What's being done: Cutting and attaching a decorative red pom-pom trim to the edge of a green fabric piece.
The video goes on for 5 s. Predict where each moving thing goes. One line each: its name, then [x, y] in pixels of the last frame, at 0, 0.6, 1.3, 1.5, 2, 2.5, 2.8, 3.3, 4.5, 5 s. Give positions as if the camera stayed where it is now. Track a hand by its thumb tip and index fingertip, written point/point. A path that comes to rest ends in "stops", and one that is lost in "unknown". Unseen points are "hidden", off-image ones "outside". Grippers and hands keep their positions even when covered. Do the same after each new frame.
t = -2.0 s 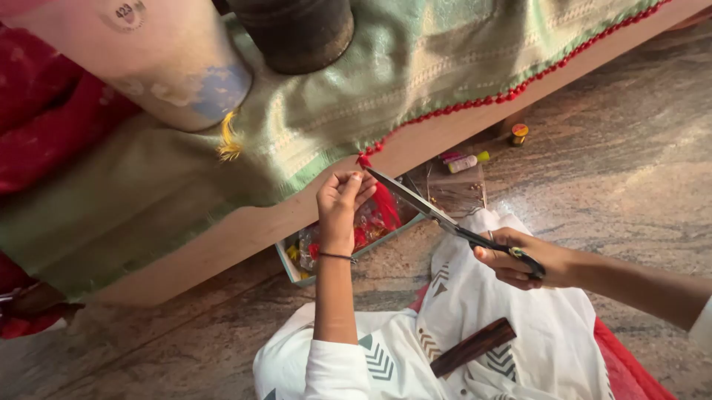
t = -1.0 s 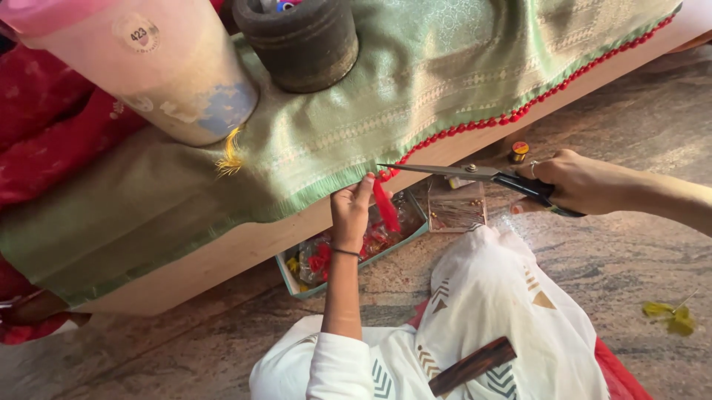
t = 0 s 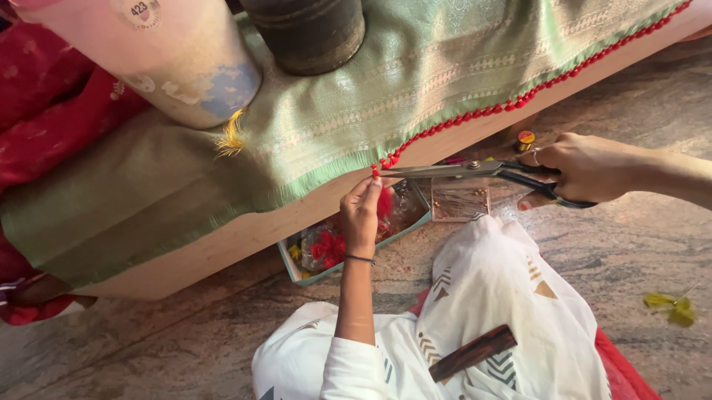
black-handled scissors: [487, 169] [462, 166] [466, 167] [477, 168] [502, 375] [530, 362] stops
red thread bundle with needle: [385, 201] [385, 208] [387, 207] [385, 206] [375, 215] [396, 232] [465, 275] stops
green fabric with red trim: [367, 111] [365, 112] [370, 111] [357, 109] [357, 109] [357, 109] [357, 109] [357, 109] [359, 106] [352, 109]
left hand: [376, 181]/[386, 177] [373, 180]/[383, 178] [375, 175]/[382, 176] [373, 177]/[379, 179] [365, 196]/[374, 194] [374, 206]/[387, 205] [336, 238]/[336, 237] [341, 165]/[345, 156] [384, 168]/[385, 158] [384, 162]/[388, 160]
right hand: [520, 210]/[535, 178] [505, 188]/[512, 167] [501, 206]/[517, 176] [504, 200]/[516, 176] outside/[535, 373] [412, 260]/[413, 250] [494, 291]/[498, 286] [436, 221]/[428, 207] [414, 153]/[407, 143] [414, 182]/[421, 170]

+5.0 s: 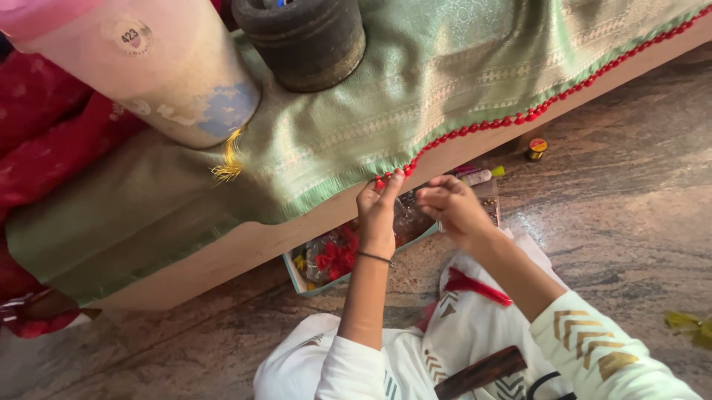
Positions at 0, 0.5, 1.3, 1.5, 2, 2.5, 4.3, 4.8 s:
brown comb: [481, 373] [481, 373] [481, 373] [481, 373] [481, 373] [481, 373] [502, 370] [545, 368]
green fabric with red trim: [367, 126] [374, 127] [373, 122] [377, 122] [380, 124] [385, 122] [374, 114] [374, 114]
left hand: [397, 174]/[400, 173] [396, 182]/[394, 179] [398, 176]/[405, 166] [400, 183]/[406, 174] [393, 180]/[400, 196] [414, 174]/[421, 173] unknown
right hand: [427, 194]/[434, 182] [556, 89]/[543, 86] [630, 53]/[622, 46] [636, 50]/[631, 46] [636, 53]/[632, 51] [644, 50]/[643, 48] [480, 374]/[468, 360] [530, 335]/[524, 313]

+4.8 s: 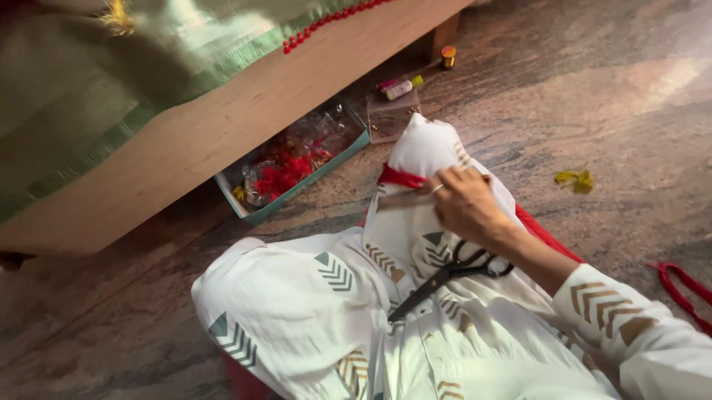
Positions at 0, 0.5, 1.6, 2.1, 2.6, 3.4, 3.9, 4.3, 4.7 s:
brown comb: [428, 194] [466, 170] [500, 175] [475, 185] [475, 219] [535, 140] [481, 142] [479, 132] [475, 135]
red thread bundle with needle: [402, 178] [402, 178] [419, 185] [400, 196] [400, 226] [468, 133] [439, 170] [436, 173] [433, 178]
right hand: [440, 206]/[433, 187] [471, 198]/[474, 181] [485, 198]/[486, 186] [470, 184]/[469, 190] [470, 209]/[468, 214] [529, 158]/[531, 153] [481, 154]/[479, 152] [484, 143]/[482, 138] [480, 154]/[474, 144]

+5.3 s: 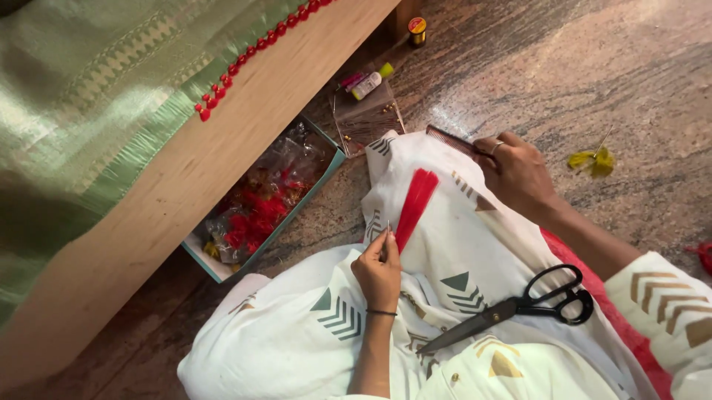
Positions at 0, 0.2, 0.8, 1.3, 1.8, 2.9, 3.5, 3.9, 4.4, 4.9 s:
brown comb: [469, 150] [441, 206] [441, 328] stops
red thread bundle with needle: [414, 208] [414, 206] [411, 206] [300, 209] [263, 187] [227, 189] [237, 188] [236, 186] [233, 190] [203, 201]
green fabric with red trim: [139, 53] [139, 53] [139, 53] [139, 53] [126, 60] [122, 69] [121, 68] [123, 70] [122, 68] [100, 52]
left hand: [390, 236]/[387, 229] [391, 234]/[388, 229] [370, 224]/[377, 226] [234, 186]/[243, 185] [170, 148]/[177, 142] [158, 158]/[177, 156] [151, 151]/[165, 152] [157, 154]/[169, 153] [156, 151]/[167, 150] [149, 149]/[163, 146]
right hand: [480, 157]/[475, 147] [463, 212]/[445, 199] [418, 248]/[410, 241] [262, 164]/[260, 163] [216, 157]/[214, 155] [189, 157]/[192, 154] [194, 159]/[193, 154] [196, 156]/[196, 154] [192, 157]/[192, 155] [185, 150]/[195, 135]

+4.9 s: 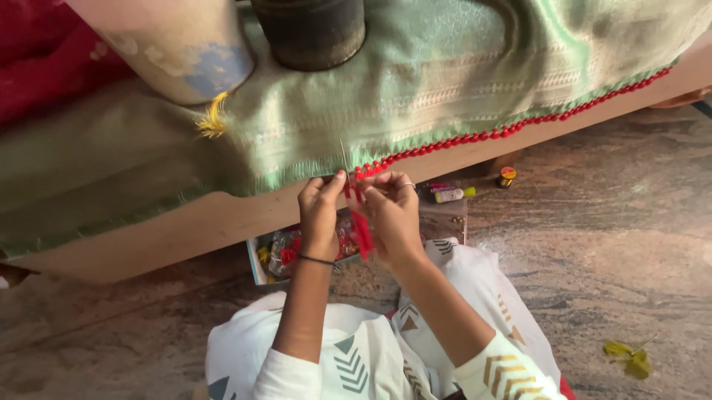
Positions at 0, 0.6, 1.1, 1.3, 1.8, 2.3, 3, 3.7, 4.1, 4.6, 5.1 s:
red thread bundle with needle: [359, 222] [351, 180] [370, 189] [359, 202] [367, 207] [368, 199] [361, 118] [388, 136] [367, 212] [358, 197] [358, 214]
green fabric with red trim: [356, 116] [349, 91] [352, 101] [349, 105] [344, 110] [347, 109] [351, 111] stops
left hand: [339, 174]/[345, 176] [357, 174]/[342, 161] [361, 169]/[369, 161] [359, 173]/[365, 166] [357, 171]/[363, 165] [353, 172]/[364, 161] [344, 171]/[364, 166] [359, 179]/[342, 157] [358, 181]/[341, 178] [355, 186]/[343, 192] [350, 178]/[360, 179]
right hand: [368, 188]/[378, 182] [374, 155]/[374, 147] [370, 145]/[366, 140] [364, 147]/[362, 144] [364, 136]/[362, 128] [367, 125]/[365, 122] [389, 7]/[392, 5] [448, 47]/[449, 32] [375, 276]/[376, 275] [366, 164]/[361, 175] [364, 189]/[357, 195]

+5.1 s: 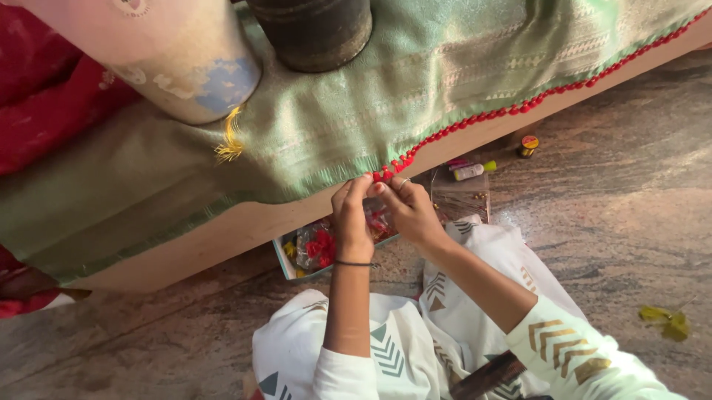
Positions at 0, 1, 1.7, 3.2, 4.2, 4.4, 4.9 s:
brown comb: [489, 376] [499, 348] [426, 204] [439, 211] [472, 377] stops
left hand: [366, 178]/[375, 178] [367, 179]/[373, 177] [365, 177]/[373, 177] [371, 180]/[377, 175] [376, 202]/[384, 198] [373, 200]/[369, 183] [371, 191]/[379, 188]
right hand: [380, 188]/[373, 193] [483, 366]/[477, 367] [435, 202]/[412, 190] [423, 207]/[405, 203] [371, 182]/[364, 193] [376, 196]/[370, 203] [376, 197]/[372, 211]

